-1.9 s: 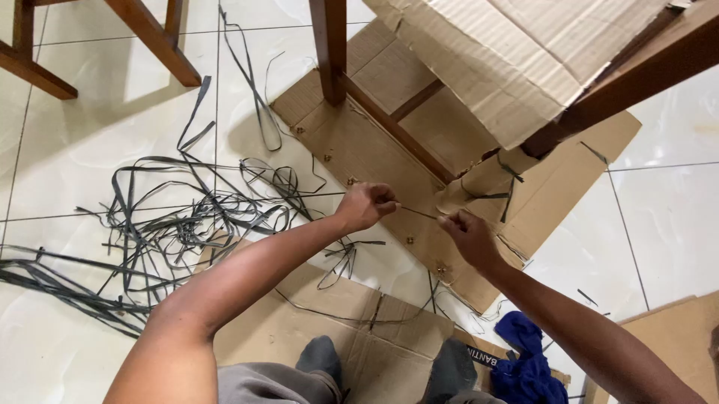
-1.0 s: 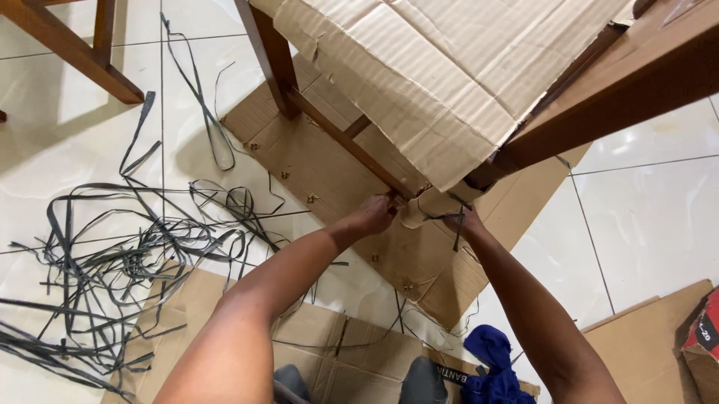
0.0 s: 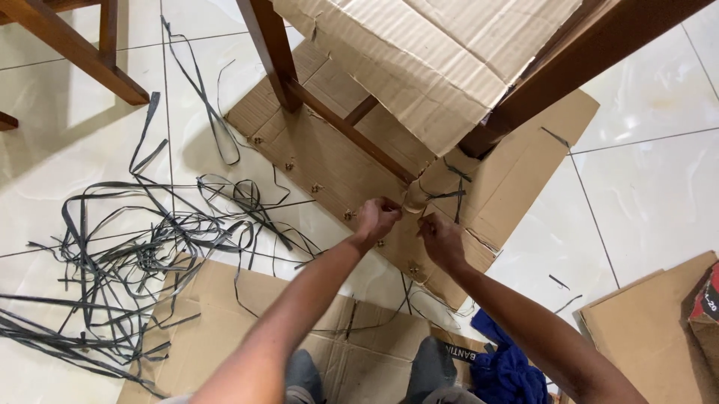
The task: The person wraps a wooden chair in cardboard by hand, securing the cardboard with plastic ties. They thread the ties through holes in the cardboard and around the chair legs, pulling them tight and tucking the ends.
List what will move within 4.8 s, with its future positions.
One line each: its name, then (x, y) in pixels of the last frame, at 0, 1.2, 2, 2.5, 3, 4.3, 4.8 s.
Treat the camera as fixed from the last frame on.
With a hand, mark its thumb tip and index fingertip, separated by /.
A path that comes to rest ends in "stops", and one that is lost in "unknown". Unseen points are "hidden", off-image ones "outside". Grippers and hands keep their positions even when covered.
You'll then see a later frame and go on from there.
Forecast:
short black plastic tie: (413, 210) (405, 224) (409, 214) (412, 216) (411, 214) stops
left hand: (401, 215)/(400, 209) (407, 225)/(405, 222) (409, 228)/(409, 220) (409, 232)/(406, 225) (405, 226)/(408, 221) (413, 212)/(411, 217) (412, 216)/(409, 212)
right hand: (422, 224)/(421, 224) (405, 244)/(404, 241) (411, 216)/(414, 216) (416, 214)/(416, 217) stops

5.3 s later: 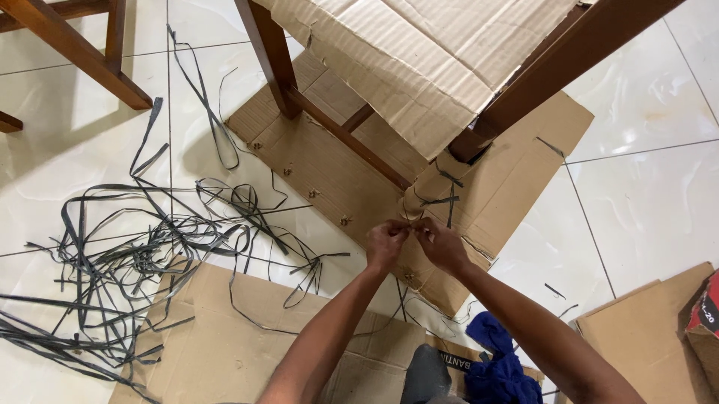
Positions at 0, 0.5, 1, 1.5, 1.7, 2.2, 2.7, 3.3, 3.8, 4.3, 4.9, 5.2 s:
left hand: (408, 231)/(407, 224) (401, 227)/(402, 221) (402, 227)/(403, 225) (408, 229)/(414, 229) (406, 229)/(415, 228) (407, 224)/(415, 222) (409, 227)/(412, 229) (397, 222)/(406, 219) (412, 234)/(415, 229) stops
right hand: (419, 233)/(416, 229) (434, 222)/(435, 221) (432, 216)/(434, 216) (425, 223)/(424, 224) (430, 218)/(422, 223) (429, 210)/(424, 216) (426, 225)/(427, 229) (430, 215)/(421, 216) (429, 234)/(429, 233) (425, 225)/(423, 223) stops

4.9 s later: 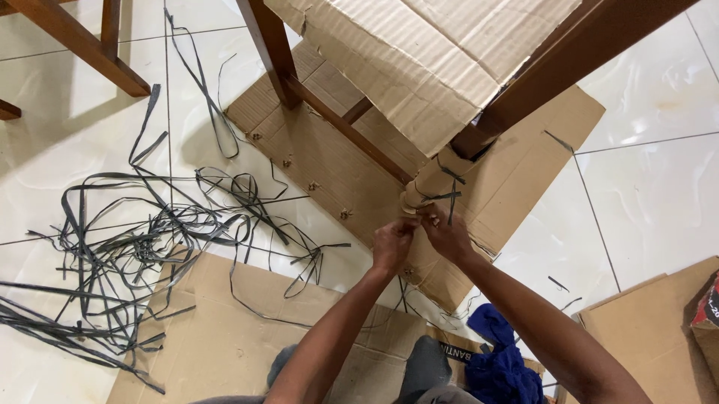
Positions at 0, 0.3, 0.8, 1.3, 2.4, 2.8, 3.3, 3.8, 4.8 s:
left hand: (409, 232)/(415, 223) (412, 231)/(417, 224) (404, 216)/(408, 215) (410, 214)/(410, 217) (415, 213)/(414, 221) (411, 214)/(412, 224) (416, 222)/(412, 221) (415, 221)/(413, 221) (411, 218)/(407, 218)
right hand: (420, 215)/(421, 213) (425, 218)/(420, 215) (421, 214)/(419, 214) (421, 217)/(417, 216) (421, 219)/(421, 218) (421, 219)/(421, 218) (424, 223)/(424, 222) (423, 222)/(420, 220) (428, 230)/(428, 229)

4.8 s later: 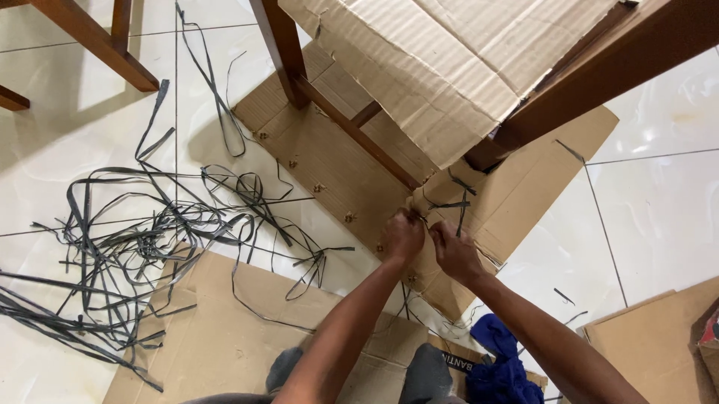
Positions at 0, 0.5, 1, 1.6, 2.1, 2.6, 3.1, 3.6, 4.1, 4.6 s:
wooden chair with cardboard-covered seat: (436, 88) (436, 88) (436, 88) (436, 88) (436, 88) (441, 74) (448, 81) (454, 84) (451, 93) (451, 89)
left hand: (416, 220)/(412, 220) (405, 210)/(402, 213) (394, 191)/(395, 187) (340, 180)/(337, 180) (264, 172)/(261, 173) (278, 140)/(271, 135) (293, 125)/(288, 111) (315, 128)/(305, 105) (291, 71)/(274, 46) (297, 77)/(275, 68)
right hand: (433, 232)/(432, 232) (432, 241)/(431, 238) (422, 241)/(422, 238) (410, 236)/(409, 238) (466, 187)/(474, 181) (469, 167)/(537, 115) (478, 154)/(513, 138) (529, 141)/(535, 144) (520, 150)/(534, 142) (535, 152)/(558, 133)

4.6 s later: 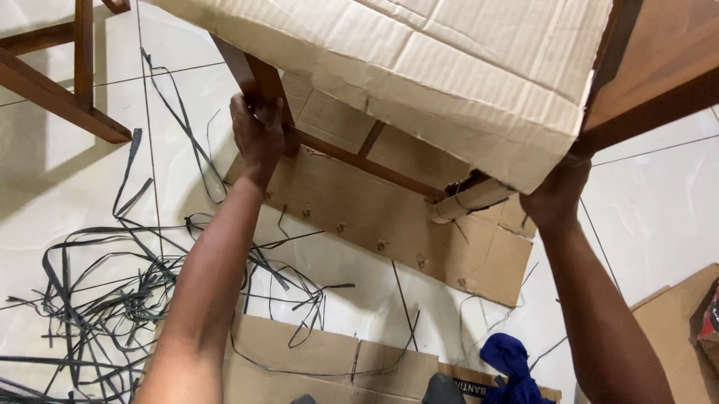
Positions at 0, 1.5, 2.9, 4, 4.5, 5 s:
wooden chair with cardboard-covered seat: (438, 101) (451, 86) (457, 94) stops
folded cardboard strip: hidden hidden hidden outside outside (674, 392)
flat cardboard sheet with punched holes: (410, 180) (424, 177) (460, 166) stops
left hand: (279, 101)/(255, 94) (311, 148)/(300, 116) (258, 227)/(252, 226) (407, 256)/(399, 254) (488, 292)/(481, 289) (526, 320)/(522, 315)
right hand: (530, 160)/(552, 141) (594, 155)/(587, 146) (426, 275)/(424, 269) (529, 305)/(525, 295) (576, 367)/(578, 363) (594, 381)/(606, 377)

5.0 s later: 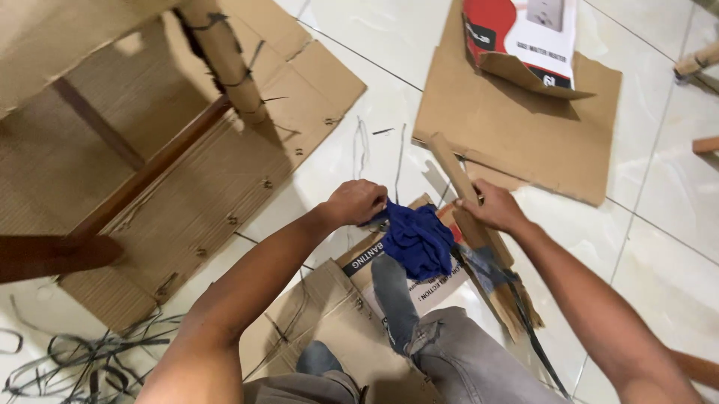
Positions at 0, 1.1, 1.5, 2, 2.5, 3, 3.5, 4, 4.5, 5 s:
folded cardboard strip: (464, 189) (206, 184) (182, 171) (169, 160) (157, 157) (172, 154) (181, 151) (185, 157) (198, 165) (192, 165)
left hand: (381, 206)/(377, 204) (209, 205)/(193, 193) (177, 211)/(159, 198) (153, 196)/(132, 186) (147, 188)/(128, 170) (159, 192)/(137, 178) (159, 191)/(145, 183) (163, 193)/(148, 193) (166, 206)/(154, 196) (154, 231)/(140, 197)
right hand: (459, 206)/(469, 192) (284, 160)/(277, 144) (248, 143)/(241, 127) (237, 134)/(231, 111) (220, 129)/(196, 121) (224, 132)/(204, 117) (224, 130)/(223, 123) (230, 139)/(228, 129) (241, 151)/(225, 132) (243, 162)/(204, 133)

